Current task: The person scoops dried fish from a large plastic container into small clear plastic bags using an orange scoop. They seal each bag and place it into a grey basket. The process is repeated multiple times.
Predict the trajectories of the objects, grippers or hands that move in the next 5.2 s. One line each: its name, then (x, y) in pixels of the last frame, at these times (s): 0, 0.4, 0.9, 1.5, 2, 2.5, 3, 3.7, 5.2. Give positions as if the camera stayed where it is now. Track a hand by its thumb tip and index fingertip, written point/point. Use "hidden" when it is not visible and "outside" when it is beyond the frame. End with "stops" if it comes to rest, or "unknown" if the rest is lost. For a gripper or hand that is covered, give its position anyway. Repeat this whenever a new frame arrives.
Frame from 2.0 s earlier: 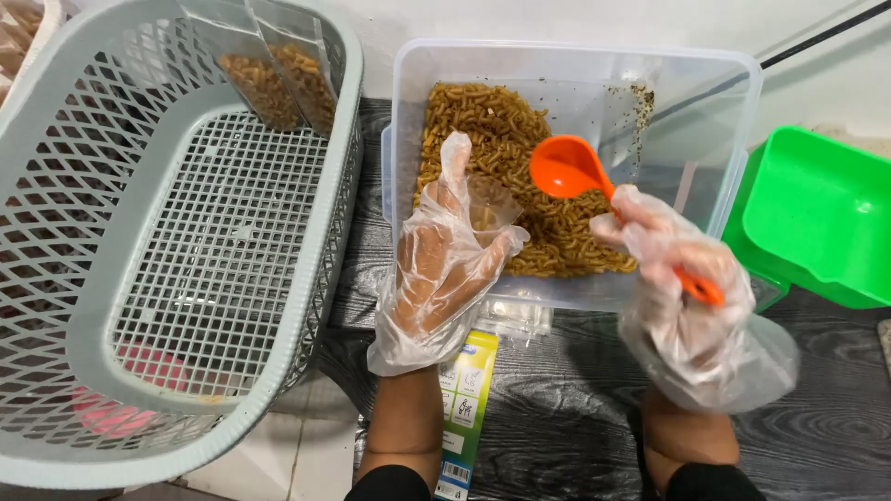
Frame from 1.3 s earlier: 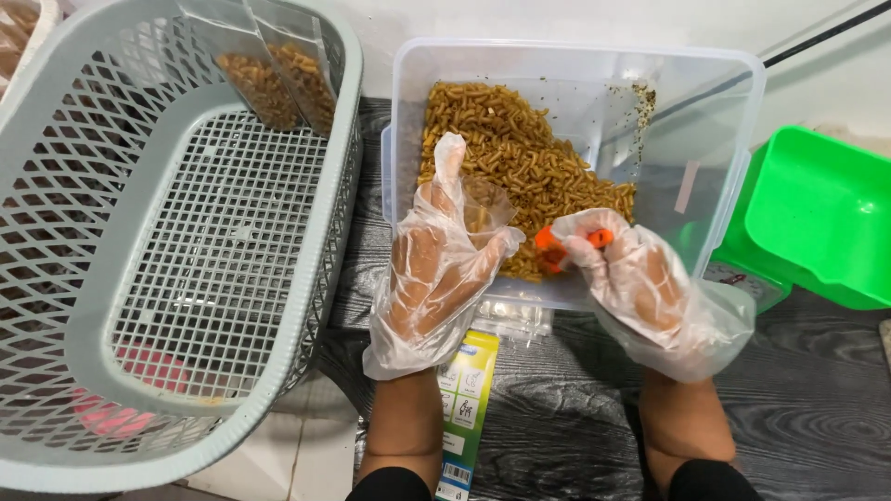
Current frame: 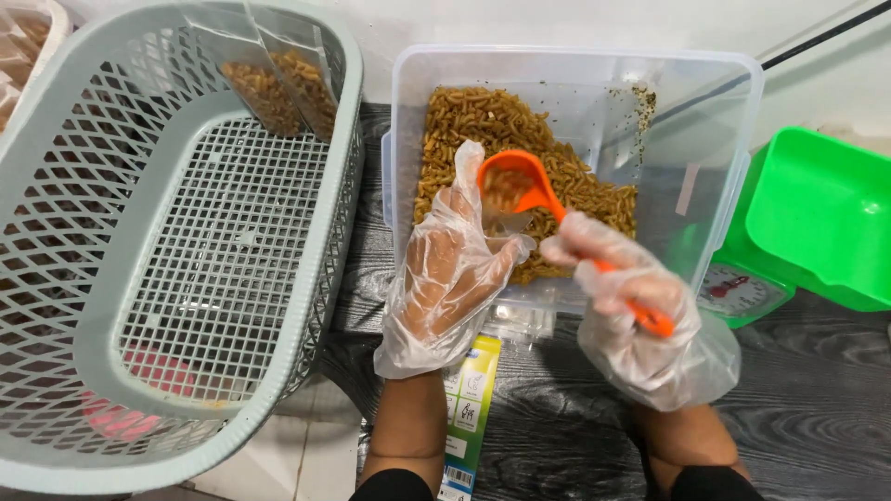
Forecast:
orange plastic scoop: (548, 199) (605, 176) (582, 209) (521, 227) (569, 199) (549, 202) (625, 233) (525, 240) (635, 187)
small clear bag of dried fish: (501, 217) (487, 215) (477, 215) (468, 215) (482, 219) (497, 224) (477, 213) (467, 214) (475, 233)
left hand: (524, 236)/(465, 147) (510, 235)/(450, 149) (503, 231)/(439, 146) (501, 230)/(427, 149) (509, 237)/(449, 146) (514, 238)/(461, 147) (509, 230)/(438, 145) (498, 228)/(430, 148) (515, 243)/(416, 168)
right hand: (601, 310)/(590, 296) (649, 249)/(640, 243) (597, 199)/(583, 200) (549, 236)/(539, 231) (645, 230)/(636, 228) (609, 330)/(613, 321) (632, 225)/(616, 220) (552, 235)/(542, 232) (656, 311)/(643, 245)

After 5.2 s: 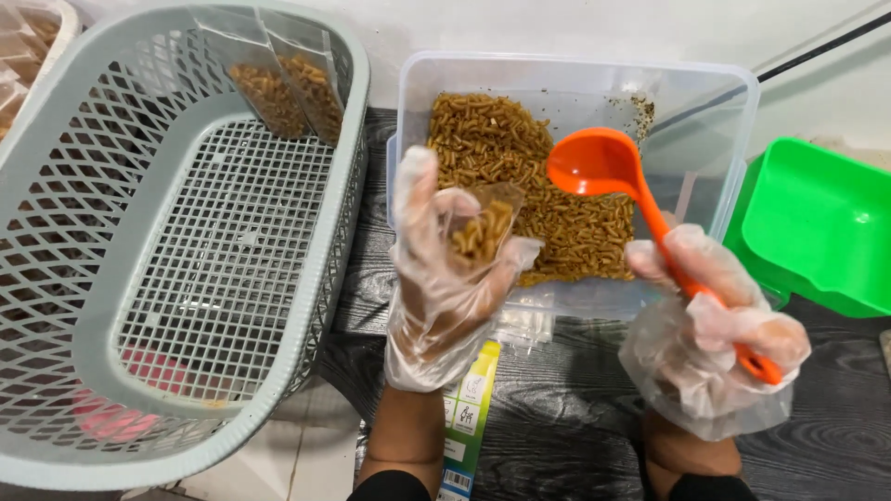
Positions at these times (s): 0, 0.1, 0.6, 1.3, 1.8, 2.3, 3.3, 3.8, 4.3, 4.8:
orange plastic scoop: (638, 188) (640, 181) (622, 239) (524, 246) (567, 207) (553, 209) (570, 249) stops
small clear bag of dried fish: (482, 230) (475, 242) (472, 251) (456, 231) (495, 226) (509, 229) (473, 290) (555, 247) (588, 258) (485, 339)
left hand: (521, 241)/(425, 165) (519, 252)/(407, 175) (490, 239)/(386, 141) (489, 243)/(391, 152) (515, 226)/(449, 143) (523, 243)/(466, 149) (439, 246)/(394, 123) (601, 264)/(493, 140) (262, 168)/(343, 79) (286, 395)/(194, 248)
right hand: (657, 310)/(645, 244) (663, 286)/(647, 241) (634, 234)/(622, 214) (551, 239)/(543, 237) (658, 212)/(652, 206) (604, 325)/(582, 269) (534, 322)/(535, 253) (528, 300)/(617, 227) (598, 274)/(562, 241) (483, 386)/(486, 326)

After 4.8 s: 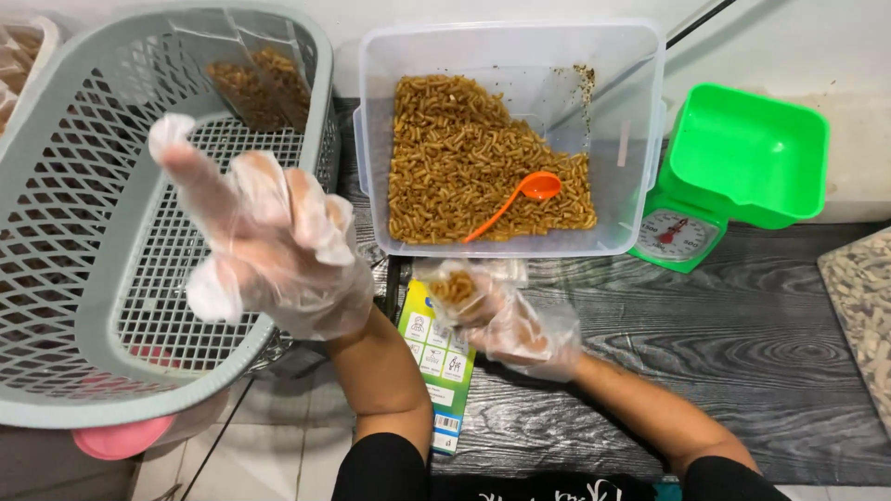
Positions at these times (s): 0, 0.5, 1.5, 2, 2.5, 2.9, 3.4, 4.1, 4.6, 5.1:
small clear bag of dried fish: (457, 291) (444, 307) (515, 291) (517, 308) (522, 304) (538, 289) (543, 284) (552, 293) (560, 282) (551, 290)
left hand: (265, 289)/(178, 140) (311, 366)/(269, 226) (518, 329)/(514, 257) (534, 335)/(533, 275) (551, 343)/(543, 295) (484, 321)/(488, 305) (475, 328)/(479, 289) (485, 334)/(496, 315) (472, 313)/(473, 299) (488, 323)/(497, 320)
right hand: (458, 332)/(457, 280) (446, 345)/(436, 296) (485, 328)/(494, 265) (520, 328)/(529, 282) (551, 309)/(553, 317) (595, 276)/(598, 285) (609, 258)/(614, 276) (616, 261)/(621, 278) (620, 262)/(624, 288) (609, 268)/(606, 281)

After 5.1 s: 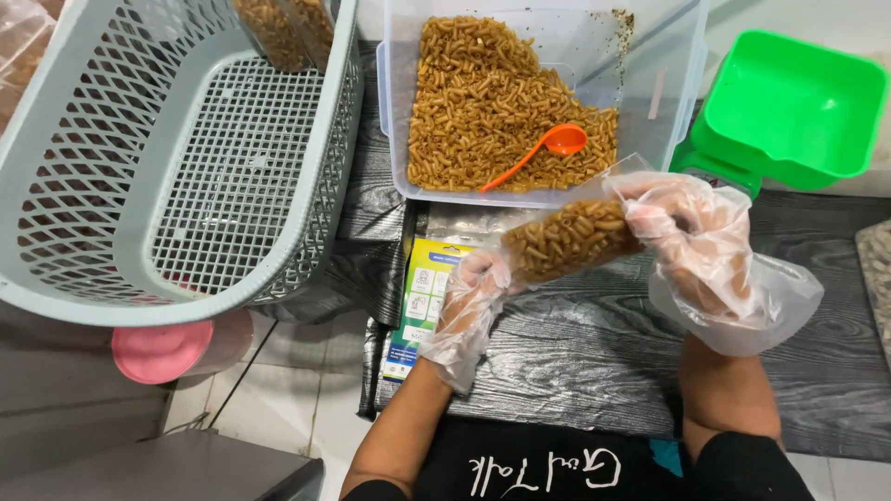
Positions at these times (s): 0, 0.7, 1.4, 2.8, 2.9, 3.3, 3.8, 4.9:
small clear bag of dried fish: (571, 237) (519, 261) (541, 255) (524, 203) (526, 198) (526, 207) (540, 254) (795, 114)
left hand: (505, 270)/(514, 269) (562, 286)/(547, 225) (527, 266)/(534, 233) (498, 172)/(493, 165) (519, 177)/(505, 155) (571, 235)/(557, 154) (570, 292)/(553, 219) (685, 74)/(783, 55)
right hand: (634, 211)/(629, 226) (536, 264)/(540, 255) (534, 270)/(532, 247) (540, 169)/(521, 171) (528, 171)/(521, 180) (531, 197)/(528, 164) (572, 263)/(557, 243) outside

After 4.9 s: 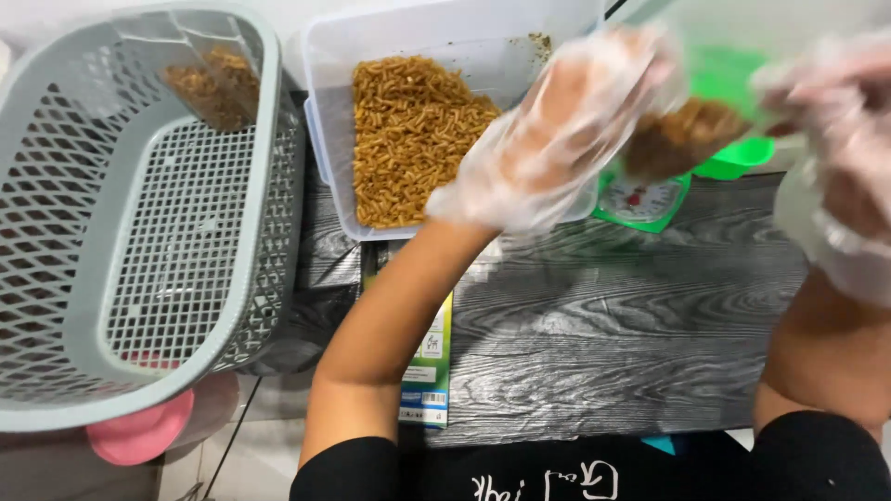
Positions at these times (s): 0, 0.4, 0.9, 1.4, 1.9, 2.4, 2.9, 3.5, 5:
small clear bag of dried fish: (685, 122) (709, 80) (704, 88) (703, 86) (642, 145) (472, 268) (475, 268) (473, 273) (169, 89)
left hand: (581, 99)/(656, 77) (699, 14)/outside (687, 41)/outside (680, 47)/(683, 3) (610, 101)/(627, 75) (436, 249)/(441, 244) (444, 256)/(446, 257) (458, 270)/(456, 264) (81, 84)/(35, 80)
right hand: (810, 88)/(794, 93) (804, 28)/(815, 29) (791, 34)/(800, 23) (791, 26)/(800, 21) (714, 71)/(700, 93) (506, 253)/(502, 259) (509, 250)/(511, 252) (512, 248)/(506, 264) (197, 19)/(241, 18)

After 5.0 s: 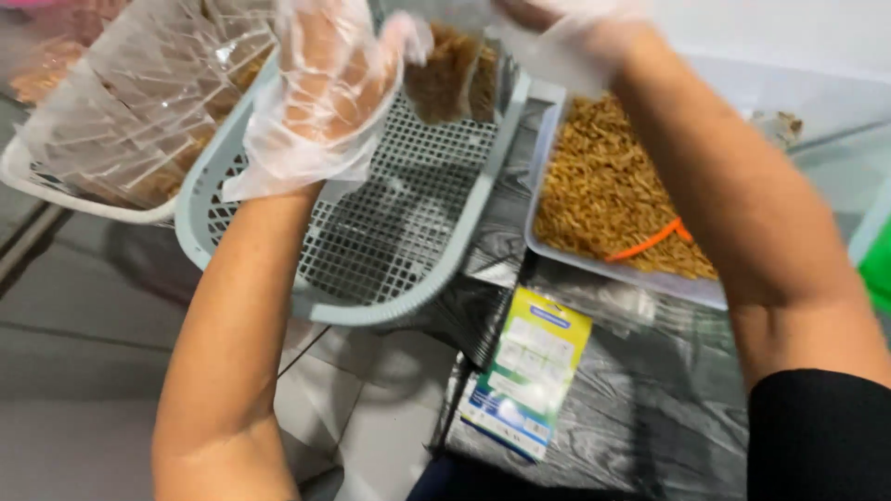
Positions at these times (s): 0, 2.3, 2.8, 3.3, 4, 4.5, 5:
small clear bag of dried fish: (445, 63) (418, 75) stops
empty clear plastic bag: hidden (627, 305) (625, 310) (651, 330) (665, 352) (667, 354) (693, 379)
left hand: (415, 43)/(388, 31) (598, 316)/(602, 311) (609, 304)/(614, 290) (665, 392)/(667, 288) (685, 439)/(693, 291) (679, 431)/(692, 293) (707, 439)/(723, 299)
right hand: (483, 9)/(518, 18) (630, 331)/(640, 296) (680, 301)/(650, 287) (693, 340)/(680, 338) (727, 384)/(713, 356) (715, 374)/(710, 368) (740, 371)/(732, 371)

